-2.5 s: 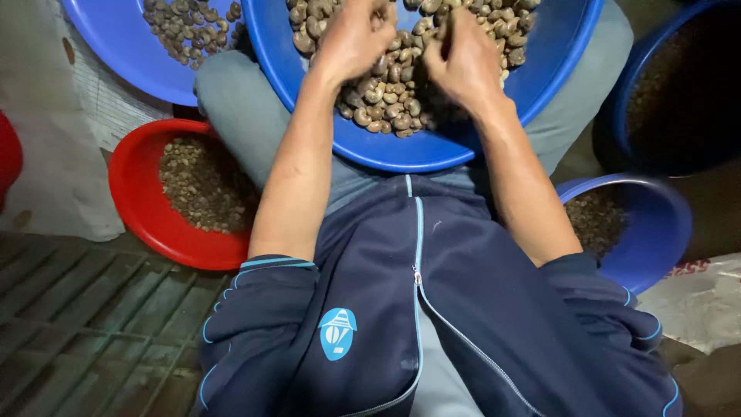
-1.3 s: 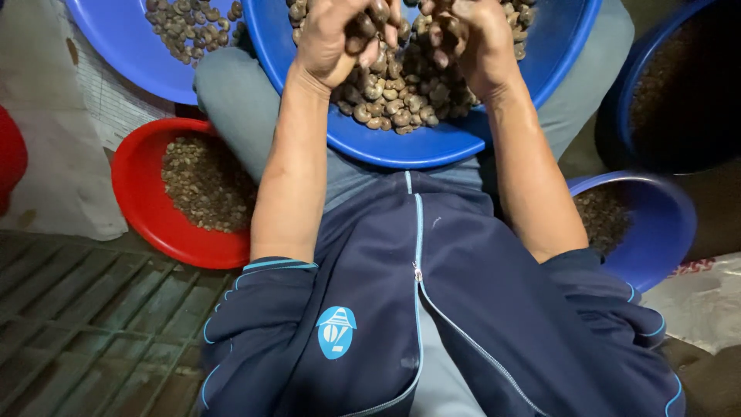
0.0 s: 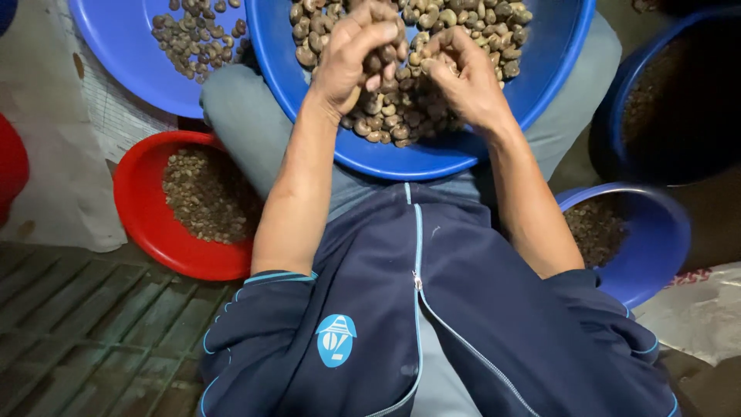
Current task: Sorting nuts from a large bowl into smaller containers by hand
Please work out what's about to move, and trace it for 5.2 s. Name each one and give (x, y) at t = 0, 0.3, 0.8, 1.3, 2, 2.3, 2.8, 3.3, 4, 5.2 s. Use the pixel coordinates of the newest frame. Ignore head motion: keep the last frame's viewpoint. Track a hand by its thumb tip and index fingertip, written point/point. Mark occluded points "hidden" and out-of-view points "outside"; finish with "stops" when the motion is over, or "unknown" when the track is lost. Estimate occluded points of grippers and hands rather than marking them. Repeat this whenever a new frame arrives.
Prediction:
handful of cashew nuts: (382, 56) (394, 60) (330, 23) (184, 49) hidden hidden hidden hidden hidden hidden
left hand: (392, 29)/(397, 27) (400, 27)/(410, 34) outside (142, 34)/(165, 26) outside (358, 11)/outside (365, 49)/(384, 1) outside/(366, 6) outside/(374, 6) (384, 3)/outside
right hand: (429, 66)/(429, 54) (421, 53)/(426, 36) outside (169, 77)/(148, 12) (381, 73)/(378, 13) (427, 93)/(427, 47) (436, 75)/(440, 55) (441, 80)/(438, 61) (413, 91)/(415, 62) (417, 34)/(423, 3)

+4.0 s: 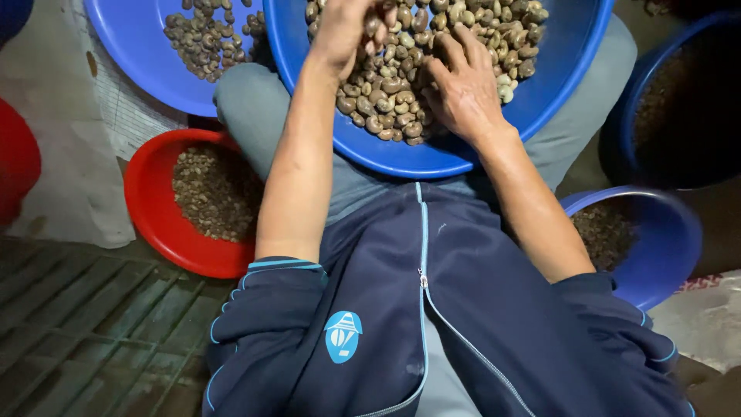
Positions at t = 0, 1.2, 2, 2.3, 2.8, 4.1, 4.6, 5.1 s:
handful of cashew nuts: (375, 21) hidden hidden hidden (368, 14) hidden (410, 18) (400, 29)
handful of cashew nuts: hidden hidden (490, 38) (480, 37) hidden hidden (460, 14) hidden
left hand: outside/(392, 3) (402, 1)/outside (394, 30)/(410, 3) (397, 30)/(402, 17) outside/(386, 1) (396, 7)/(384, 3) outside outside
right hand: (428, 88)/(430, 59) (433, 32)/(440, 1) (515, 8)/(488, 30) (486, 6)/(476, 20) (425, 20)/outside unknown

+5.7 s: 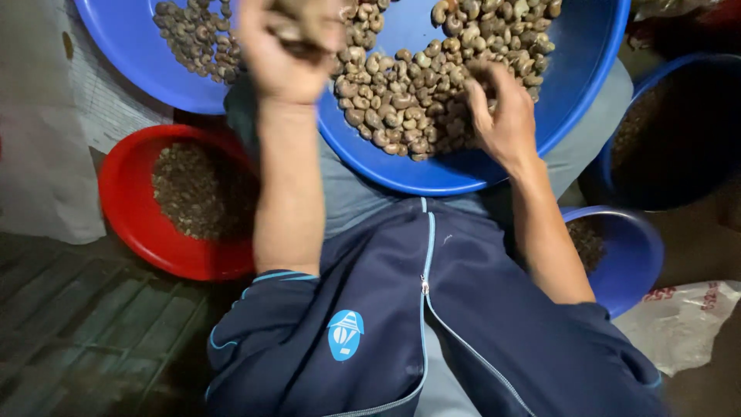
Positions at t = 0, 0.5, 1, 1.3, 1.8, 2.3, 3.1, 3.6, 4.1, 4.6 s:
handful of cashew nuts: (301, 23) (189, 18) hidden hidden hidden hidden hidden hidden hidden hidden
left hand: outside/(295, 40) (120, 20)/(125, 6) outside (389, 45)/(400, 21) (379, 48)/(394, 42) (387, 52)/(395, 37) (406, 39)/(410, 20) (420, 16)/(413, 21) (401, 44)/(396, 19) outside/(407, 3)
right hand: (469, 84)/(472, 64) (385, 137)/(403, 99) (473, 67)/(480, 40) (487, 80)/(490, 68) (479, 63)/(480, 57) (446, 43)/(459, 37) (453, 26)/(451, 9) (484, 4)/(465, 31) (472, 2)/(465, 30) (422, 26)/(427, 4)

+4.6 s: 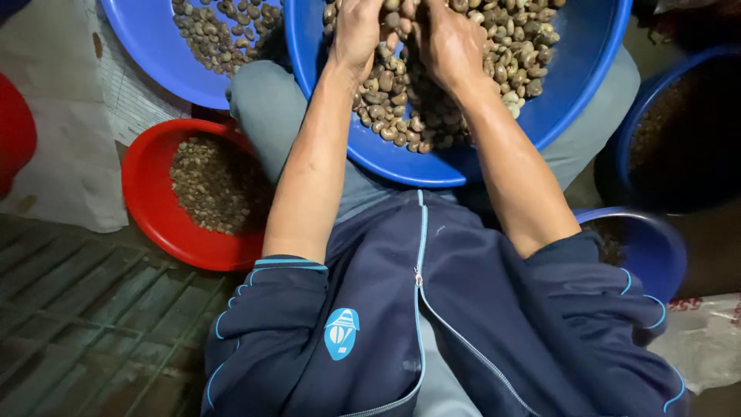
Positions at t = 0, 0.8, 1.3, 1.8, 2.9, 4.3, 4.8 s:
left hand: outside (397, 33)/(405, 28) (399, 33)/(404, 3) outside/(391, 10) (415, 8)/(412, 3) unknown
right hand: (424, 21)/outside (492, 2)/(482, 25) (434, 22)/(444, 2) (425, 12)/(428, 4) (508, 7)/(489, 12) (466, 106)/(485, 64) (447, 77)/(455, 45)

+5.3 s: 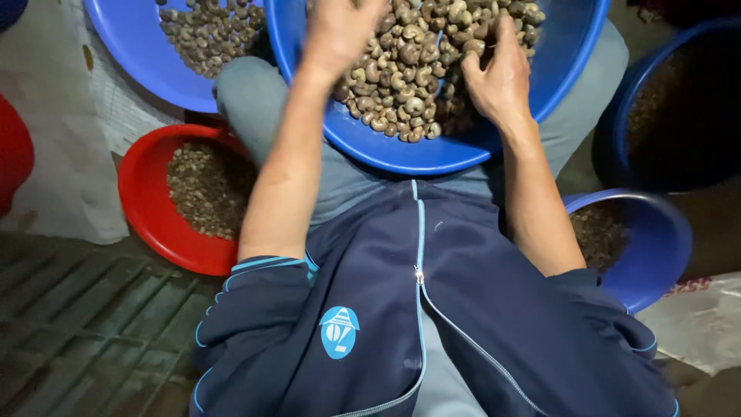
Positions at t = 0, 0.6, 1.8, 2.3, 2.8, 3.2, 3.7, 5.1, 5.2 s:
handful of cashew nuts: hidden hidden (396, 19) (394, 19) (392, 19) (395, 16) (398, 12) (404, 41) (411, 36)
handful of cashew nuts: hidden hidden hidden (462, 59) (475, 42) (485, 29) hidden (419, 34) hidden
right hand: (474, 55)/(489, 25) (466, 53)/(467, 55) (433, 65)/(448, 51) (461, 31)/(455, 31) (420, 52)/(431, 30) outside/(491, 11) (430, 42)/(442, 19) outside/(422, 10) outside

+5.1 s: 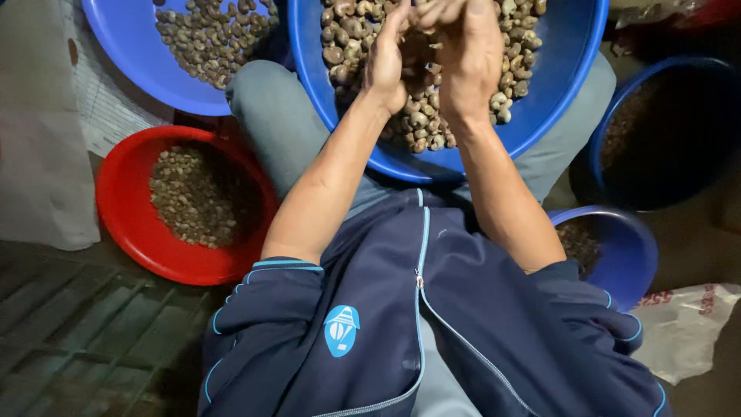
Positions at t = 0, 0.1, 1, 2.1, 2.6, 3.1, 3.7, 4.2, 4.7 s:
handful of cashew nuts: (417, 52) (420, 49) (157, 12) hidden hidden hidden hidden hidden hidden
left hand: (401, 9)/(427, 8) (406, 8)/(430, 18) outside (386, 60)/(386, 44) (381, 22)/(396, 28) (397, 71)/(394, 46) (393, 9)/(409, 18) (388, 40)/(385, 12) (382, 51)/(378, 28)
right hand: (480, 4)/(441, 23) (505, 4)/(464, 12) (400, 76)/(434, 37) (445, 99)/(455, 81) (421, 69)/(416, 38) (417, 72)/(428, 53) (442, 48)/(436, 40) (441, 36)/(445, 25) (424, 59)/(438, 27)

